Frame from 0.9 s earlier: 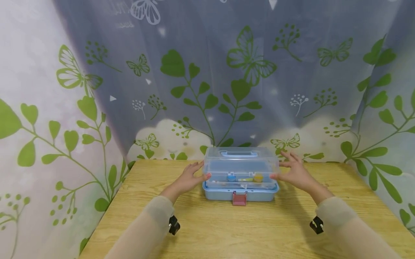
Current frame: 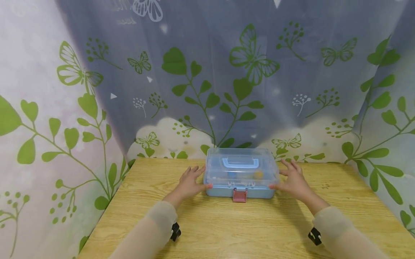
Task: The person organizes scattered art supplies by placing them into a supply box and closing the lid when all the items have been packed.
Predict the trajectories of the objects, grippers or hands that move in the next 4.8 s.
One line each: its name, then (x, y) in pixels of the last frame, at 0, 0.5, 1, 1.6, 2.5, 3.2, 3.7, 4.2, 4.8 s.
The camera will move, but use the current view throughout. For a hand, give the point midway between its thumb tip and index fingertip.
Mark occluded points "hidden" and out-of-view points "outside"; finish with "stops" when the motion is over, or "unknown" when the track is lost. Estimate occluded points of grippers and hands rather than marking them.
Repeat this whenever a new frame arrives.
right hand: (270, 175) (271, 171) (270, 178) (270, 178) (270, 179) (273, 172) (251, 184) (243, 192) (244, 195)

